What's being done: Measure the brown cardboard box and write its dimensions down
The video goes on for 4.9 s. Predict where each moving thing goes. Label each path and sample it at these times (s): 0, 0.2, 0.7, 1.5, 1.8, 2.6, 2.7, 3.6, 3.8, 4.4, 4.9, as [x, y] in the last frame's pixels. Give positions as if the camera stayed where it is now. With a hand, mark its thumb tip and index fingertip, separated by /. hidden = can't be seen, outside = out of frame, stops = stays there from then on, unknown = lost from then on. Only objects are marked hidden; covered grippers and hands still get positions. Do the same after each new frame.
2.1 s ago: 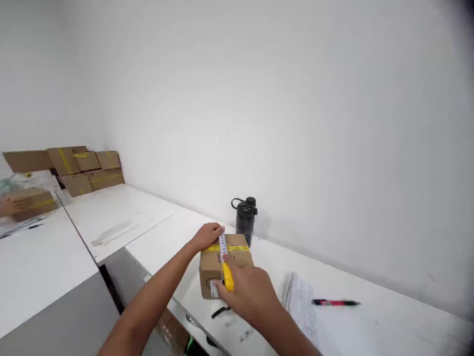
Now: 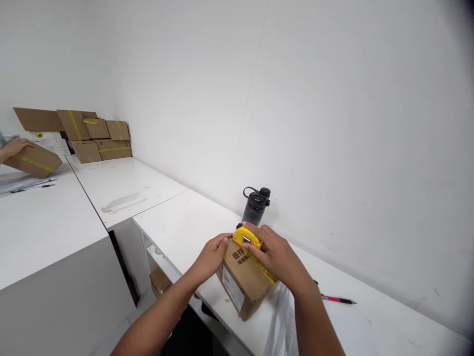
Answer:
brown cardboard box with yellow tape: [246, 279] [247, 279] [246, 279] [250, 273] [252, 269] [248, 265] [246, 264] [248, 236] stops
yellow tape measure: [247, 238] [248, 236] [247, 231] [295, 290] [295, 282] [294, 284] [290, 276] [289, 304] outside [314, 318] [300, 290]
red and black pen: [337, 300] [337, 300] [337, 300] [337, 300] [337, 300] [337, 300] [337, 300] [337, 300] [337, 300] [338, 293] [348, 299]
left hand: [230, 236]/[236, 232] [236, 235]/[242, 229] [236, 235]/[243, 229] [233, 234]/[242, 233] [233, 232]/[242, 229] [233, 229]/[241, 227] [233, 229]/[241, 226] [240, 270]/[221, 232] outside/[269, 330] [315, 332]/[326, 318] [307, 306]/[306, 283]
right hand: [247, 242]/[241, 225] [248, 240]/[244, 223] [247, 231]/[247, 214] [291, 298]/[283, 271] [293, 289]/[288, 265] [296, 297]/[296, 262] [292, 286]/[294, 254] [295, 330]/[314, 296] outside [364, 317]/[344, 292] [364, 317]/[345, 300]

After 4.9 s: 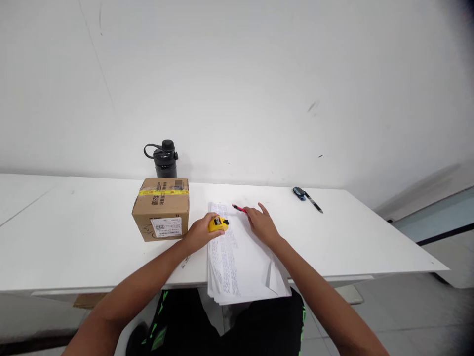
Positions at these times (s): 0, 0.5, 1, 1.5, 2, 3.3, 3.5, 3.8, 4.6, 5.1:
yellow tape measure: [218, 224] [218, 223] [219, 223] [220, 224] [222, 225] [223, 229] [222, 228] [221, 230] [146, 275] [206, 193]
red and black pen: [242, 210] [262, 236] [253, 237] [253, 237] [253, 237] [253, 237] [262, 235] [234, 232] [241, 237] [252, 243]
left hand: [224, 232]/[220, 217] [225, 229]/[221, 219] [226, 230]/[218, 212] [226, 230]/[218, 218] [221, 226]/[225, 210] [224, 230]/[230, 218] [223, 229]/[228, 218] [223, 234]/[227, 221] [101, 301]/[117, 283] [123, 192]/[123, 207]
right hand: [250, 214]/[241, 211] [251, 228]/[238, 239] [235, 236]/[238, 249] [236, 235]/[239, 249] [237, 236]/[242, 249] [238, 234]/[246, 249] [244, 228]/[245, 239] [240, 229]/[242, 220] [171, 253]/[131, 262] [217, 199]/[206, 191]

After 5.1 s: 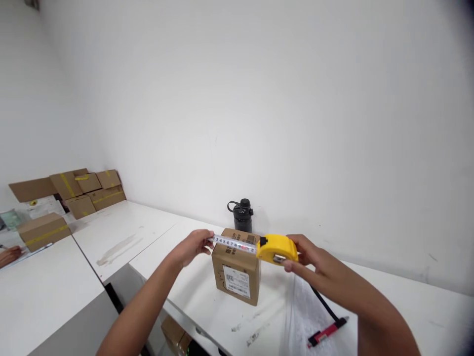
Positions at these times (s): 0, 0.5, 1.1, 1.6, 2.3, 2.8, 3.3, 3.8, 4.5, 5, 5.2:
brown cardboard box with yellow tape: [237, 267] [237, 267] [237, 267] [237, 267] [237, 267] [237, 267] [237, 267] [237, 267] [241, 284] [242, 294] [242, 294]
yellow tape measure: [278, 249] [274, 248] [272, 248] [229, 271] [230, 259] [231, 260] [251, 255] [285, 235] [297, 231] [265, 249] [262, 251]
left hand: [215, 231]/[214, 241] [229, 237]/[224, 241] [224, 220]/[218, 226] [254, 226]/[251, 228] [253, 231]/[251, 229] [252, 232]/[252, 230] [248, 219]/[248, 219] [253, 199]/[252, 205] [226, 285]/[216, 257] [245, 243]/[253, 269] [245, 244]/[247, 270]
right hand: [286, 259]/[278, 247] [281, 254]/[279, 251] [275, 257]/[273, 227] [220, 281]/[218, 258] [218, 267]/[235, 239] [219, 268]/[233, 245] [242, 267]/[248, 232] [287, 238]/[296, 212] [296, 224]/[301, 213] [263, 243]/[262, 230] [260, 240]/[254, 232]

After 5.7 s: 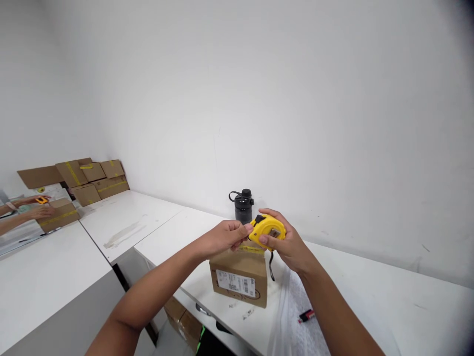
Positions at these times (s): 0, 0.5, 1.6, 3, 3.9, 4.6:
yellow tape measure: [267, 231] [277, 231] [314, 248] [291, 248] stops
left hand: [254, 225]/[242, 241] [229, 222]/[218, 231] [226, 218]/[234, 237] [231, 221]/[234, 236] [224, 220]/[233, 237] [227, 222]/[233, 238]
right hand: [258, 236]/[260, 211] [267, 239]/[273, 216] [304, 256]/[301, 238] [286, 259]/[281, 241] [286, 262]/[281, 245] [285, 262]/[278, 245]

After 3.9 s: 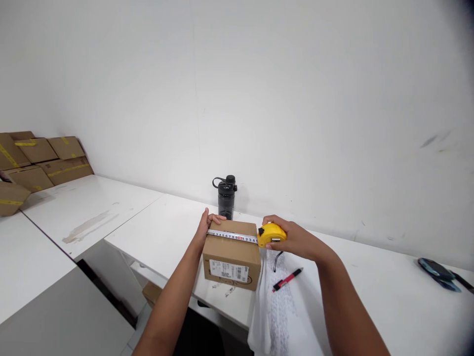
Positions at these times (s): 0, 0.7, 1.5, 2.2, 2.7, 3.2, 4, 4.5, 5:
yellow tape measure: [272, 235] [271, 235] [270, 236] [271, 235] [271, 234] [278, 231] [300, 206] [311, 207] [314, 205]
left hand: [208, 208]/[217, 225] [212, 210]/[217, 225] [226, 226]/[217, 224] [236, 240]/[240, 232] [234, 237]/[241, 223] [207, 204]/[203, 195] [189, 224]/[187, 222] stops
right hand: [270, 246]/[264, 230] [268, 246]/[262, 231] [269, 246]/[261, 230] [271, 247]/[262, 229] [271, 246]/[263, 229] [273, 241]/[268, 228] [289, 206]/[304, 196] [305, 201]/[313, 195] [309, 200]/[317, 195]

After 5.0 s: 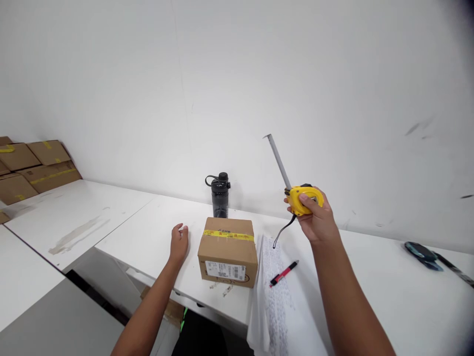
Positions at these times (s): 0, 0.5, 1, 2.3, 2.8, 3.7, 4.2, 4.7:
yellow tape measure: [305, 200] [306, 201] [297, 202] [270, 299] [266, 299] [264, 295] stops
red and black pen: [284, 274] [284, 274] [284, 274] [292, 272] [330, 298] [325, 298] stops
left hand: [185, 226]/[183, 225] [185, 227]/[183, 225] [186, 227]/[183, 225] [279, 327]/[273, 283] [276, 324]/[274, 285] [281, 329]/[270, 282] [283, 328]/[273, 282] [280, 321]/[269, 283]
right hand: [300, 195]/[308, 189] [299, 196]/[311, 188] [287, 201]/[302, 190] [310, 275]/[295, 266] [305, 278]/[294, 290] [297, 286]/[303, 309] [297, 287]/[304, 310] [298, 288]/[306, 313]

